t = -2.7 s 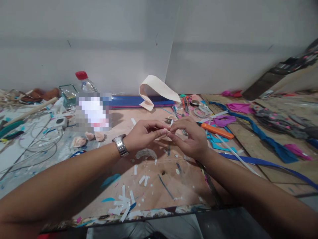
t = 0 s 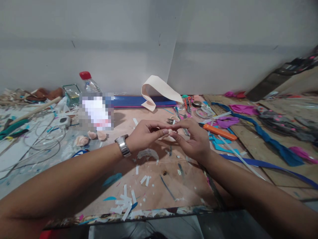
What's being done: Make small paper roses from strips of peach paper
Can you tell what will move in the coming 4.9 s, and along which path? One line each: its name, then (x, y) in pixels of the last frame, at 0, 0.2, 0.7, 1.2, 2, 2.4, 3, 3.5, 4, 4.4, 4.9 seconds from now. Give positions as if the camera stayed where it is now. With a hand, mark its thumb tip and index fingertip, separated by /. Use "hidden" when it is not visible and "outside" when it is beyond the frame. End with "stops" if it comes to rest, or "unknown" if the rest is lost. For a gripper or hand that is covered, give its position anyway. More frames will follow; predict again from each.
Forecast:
peach crepe paper strip with rolled rosebud end: (170, 132) (171, 132) (171, 132) (170, 133) (172, 134) (175, 150) (174, 152) (173, 152) (170, 150) (170, 150) (172, 144)
left hand: (172, 131)/(174, 129) (173, 131)/(172, 129) (172, 135)/(171, 129) (172, 135)/(170, 131) (171, 133)/(170, 131) (172, 133)/(171, 122) (172, 132)/(171, 121) (172, 131)/(171, 122) (171, 131)/(176, 121) (173, 131)/(174, 120) (167, 129)/(167, 122)

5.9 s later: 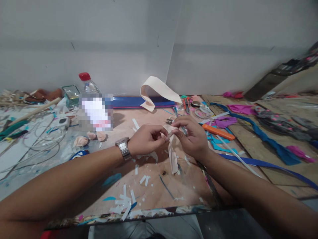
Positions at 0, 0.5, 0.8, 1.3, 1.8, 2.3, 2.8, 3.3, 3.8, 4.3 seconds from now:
peach crepe paper strip with rolled rosebud end: (172, 146) (174, 146) (165, 118) (160, 114) (162, 119) (165, 119) (167, 120) (166, 127) stops
left hand: (168, 139)/(167, 140) (164, 143)/(169, 134) (159, 131)/(164, 111) (157, 123)/(152, 108) (164, 135)/(165, 131) (171, 135)/(165, 132) (168, 133)/(164, 124) (164, 128)/(160, 121) (165, 134)/(163, 126) (167, 133)/(166, 129)
right hand: (173, 130)/(172, 127) (171, 132)/(171, 130) (169, 138)/(169, 135) (169, 133)/(168, 131) (166, 137)/(163, 136) (166, 136)/(164, 135) (168, 134)/(164, 128) (171, 128)/(173, 128) (168, 132)/(169, 132) (167, 133)/(169, 134)

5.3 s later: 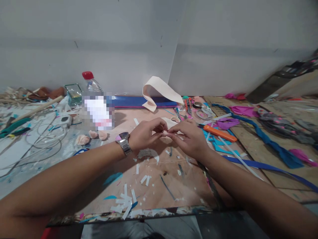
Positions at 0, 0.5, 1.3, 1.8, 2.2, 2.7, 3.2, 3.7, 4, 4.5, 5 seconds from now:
left hand: (168, 134)/(167, 130) (168, 132)/(171, 127) (170, 132)/(166, 129) (171, 135)/(169, 130) (169, 131)/(167, 127) (170, 134)/(171, 131) (166, 133)/(167, 132) (168, 135)/(167, 133) (167, 136)/(169, 134) (169, 135)/(169, 126) (167, 136)/(168, 118)
right hand: (167, 134)/(169, 134) (167, 134)/(170, 133) (168, 133)/(171, 132) (168, 133)/(171, 132) (168, 133)/(171, 131) (168, 134)/(172, 133) (168, 133)/(170, 133) (167, 133)/(170, 134) (166, 133)/(170, 133) (165, 133)/(167, 132) (165, 135)/(161, 131)

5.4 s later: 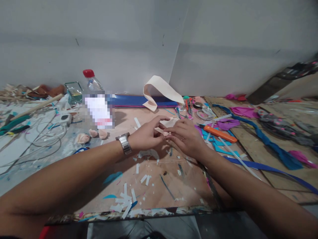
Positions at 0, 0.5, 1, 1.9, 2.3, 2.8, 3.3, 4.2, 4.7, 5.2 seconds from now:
left hand: (168, 138)/(170, 120) (168, 135)/(166, 129) (171, 137)/(167, 132) (172, 136)/(169, 134) (171, 141)/(170, 131) (175, 138)/(170, 130) (171, 138)/(166, 130) (171, 132)/(165, 132) (172, 133)/(166, 134) (171, 133)/(166, 135)
right hand: (166, 136)/(164, 133) (167, 136)/(163, 134) (168, 135)/(166, 133) (168, 136)/(168, 132) (166, 139)/(163, 136) (166, 138)/(168, 135) (166, 138)/(163, 135) (168, 135)/(170, 135) stops

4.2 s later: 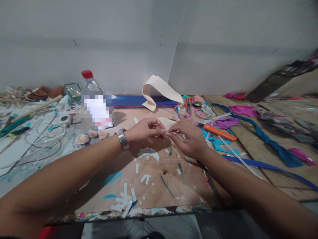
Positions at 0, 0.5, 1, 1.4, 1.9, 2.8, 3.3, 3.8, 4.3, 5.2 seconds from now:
peach crepe paper strip with rolled rosebud end: (168, 125) (167, 126) (167, 125) (168, 125) (167, 125) (168, 125) (168, 125) (167, 125) (167, 125) (167, 136)

